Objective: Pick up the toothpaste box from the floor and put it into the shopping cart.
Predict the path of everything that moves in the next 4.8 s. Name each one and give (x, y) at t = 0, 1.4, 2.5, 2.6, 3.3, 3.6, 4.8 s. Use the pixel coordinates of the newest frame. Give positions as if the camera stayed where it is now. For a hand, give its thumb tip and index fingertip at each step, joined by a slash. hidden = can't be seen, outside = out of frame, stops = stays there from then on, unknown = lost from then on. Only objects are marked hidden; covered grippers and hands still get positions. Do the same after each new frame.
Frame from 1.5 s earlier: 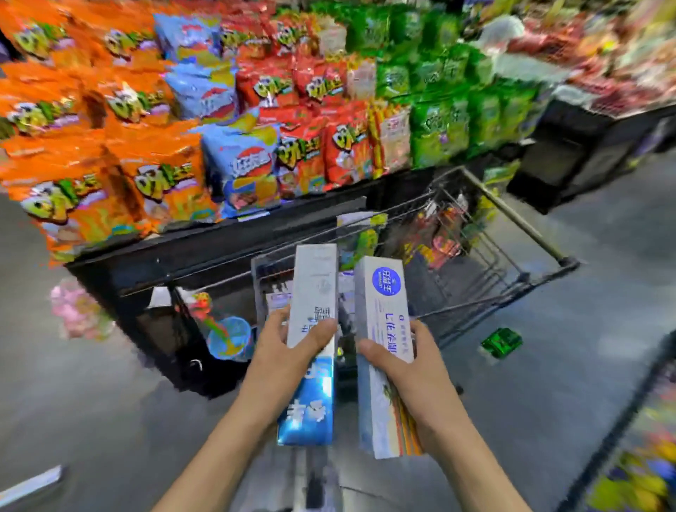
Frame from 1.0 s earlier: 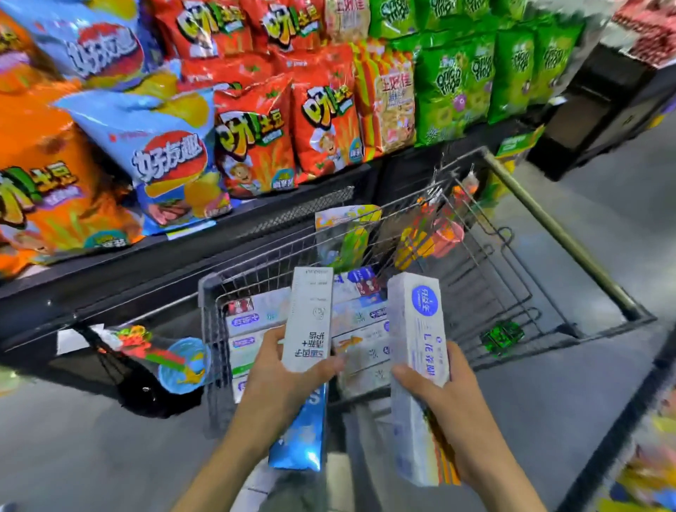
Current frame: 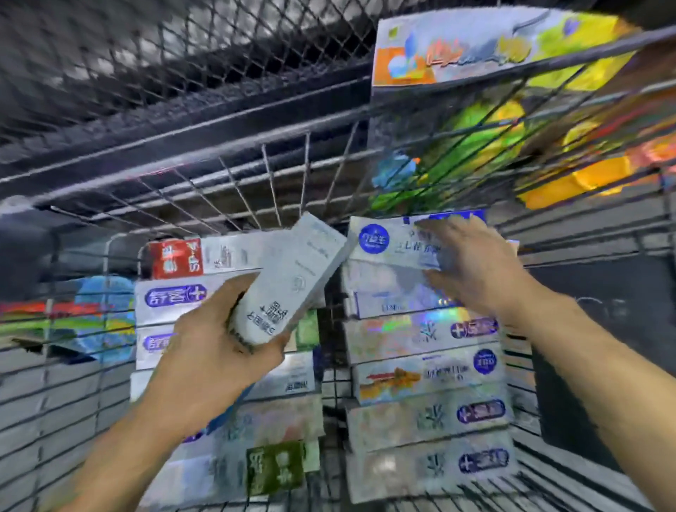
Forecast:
silver and teal SP-1 toothpaste box: (272, 311) (438, 266) hidden hidden hidden hidden hidden
white toothpaste box with round blue logo: (428, 241) (429, 221) hidden hidden hidden hidden hidden
left hand: (288, 345)/(280, 289) (450, 289)/(450, 230) unknown
right hand: (429, 278)/(421, 230) (537, 254)/(537, 219) unknown

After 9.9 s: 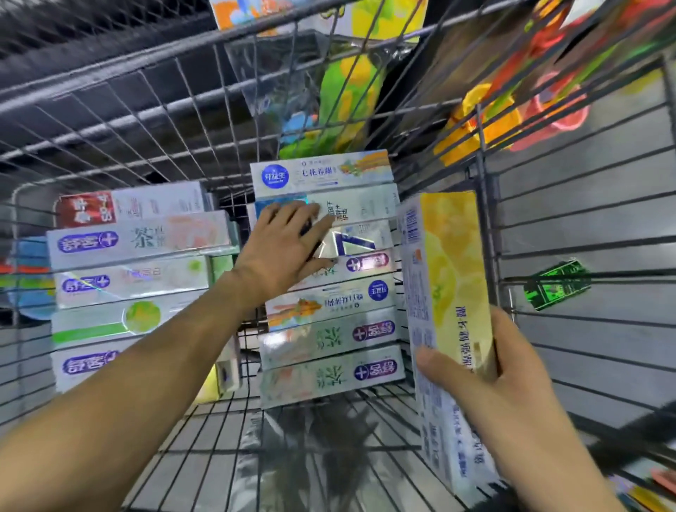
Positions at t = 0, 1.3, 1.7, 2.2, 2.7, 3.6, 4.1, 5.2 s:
yellow and white toothpaste box: (452, 338) (331, 273) (320, 276) stops
left hand: (329, 259)/(325, 214) (259, 279)/(248, 245) (116, 345)/(99, 282) unknown
right hand: (412, 353)/(432, 318) (360, 290)/(341, 250) (246, 304)/(275, 243) unknown

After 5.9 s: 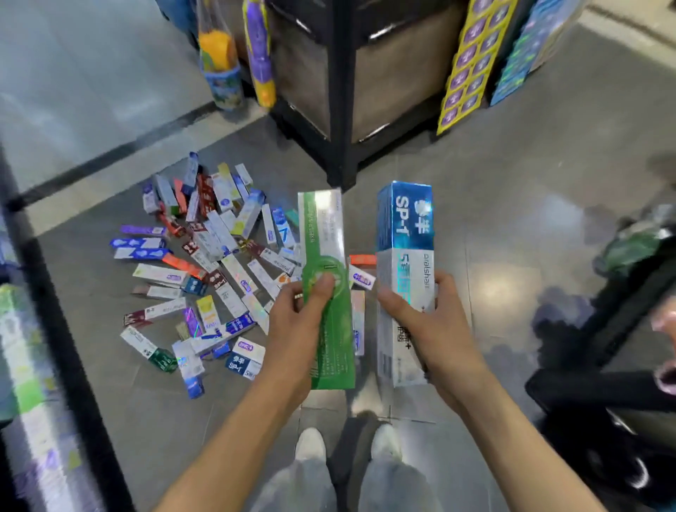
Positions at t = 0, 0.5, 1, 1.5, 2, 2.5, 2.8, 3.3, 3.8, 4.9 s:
green and white toothpaste box: (326, 289) hidden hidden hidden hidden hidden outside outside outside outside
blue and white SP-1 toothpaste box: (407, 283) hidden hidden hidden hidden hidden hidden hidden hidden outside

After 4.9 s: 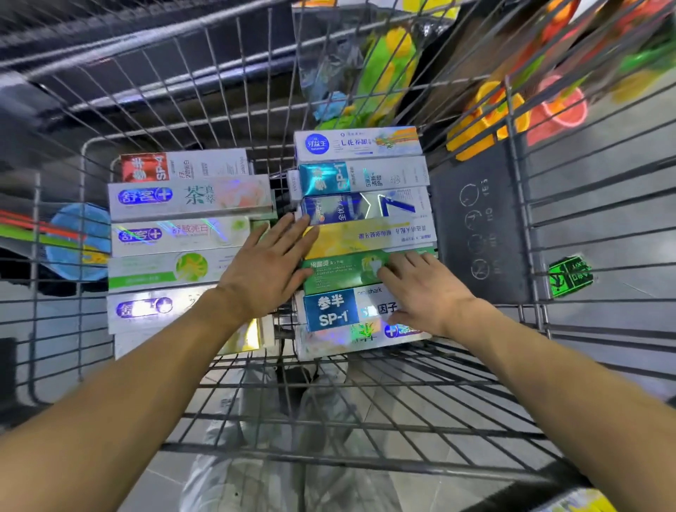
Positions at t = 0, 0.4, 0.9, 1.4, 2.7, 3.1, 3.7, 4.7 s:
left hand: (310, 268)/(311, 231) (185, 235)/(170, 122) unknown
right hand: (390, 322)/(389, 277) (316, 215)/(342, 154) unknown

